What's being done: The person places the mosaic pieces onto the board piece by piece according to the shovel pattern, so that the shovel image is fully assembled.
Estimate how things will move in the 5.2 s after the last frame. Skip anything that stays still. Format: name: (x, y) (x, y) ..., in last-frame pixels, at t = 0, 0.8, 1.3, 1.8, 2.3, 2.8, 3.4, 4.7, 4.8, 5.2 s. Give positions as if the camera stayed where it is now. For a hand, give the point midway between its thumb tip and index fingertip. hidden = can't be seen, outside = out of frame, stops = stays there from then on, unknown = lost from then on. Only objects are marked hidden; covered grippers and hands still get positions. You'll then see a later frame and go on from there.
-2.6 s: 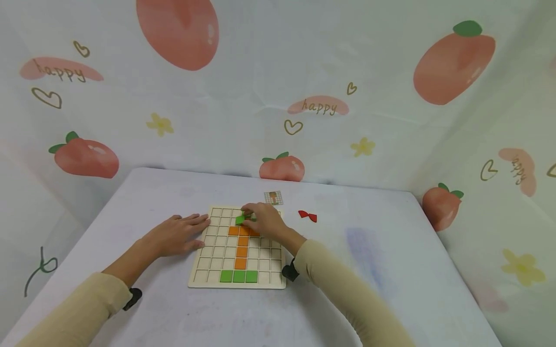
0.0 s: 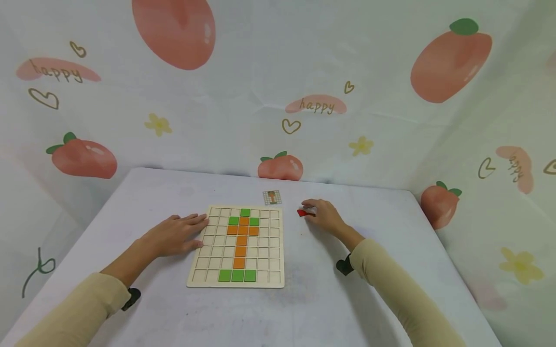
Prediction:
red quarter-circle tile: (301, 212) (295, 210) (276, 208) (262, 210) (257, 210) stops
right hand: (301, 211) (290, 209) (270, 208) (256, 210) (250, 210) (250, 210) (257, 205) (308, 214) stops

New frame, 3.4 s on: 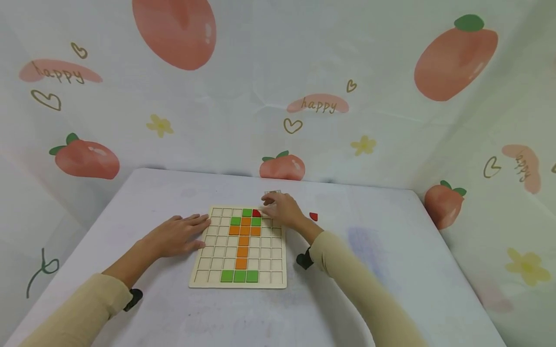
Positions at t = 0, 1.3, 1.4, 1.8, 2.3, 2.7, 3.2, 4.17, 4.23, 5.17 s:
red quarter-circle tile: (314, 216) (312, 215) (311, 215) (310, 214) (301, 214) (288, 208) (263, 208) (239, 212) stops
right hand: (259, 205) (310, 214) (308, 214) (305, 214) (298, 213) (285, 208) (259, 208) (235, 210) stops

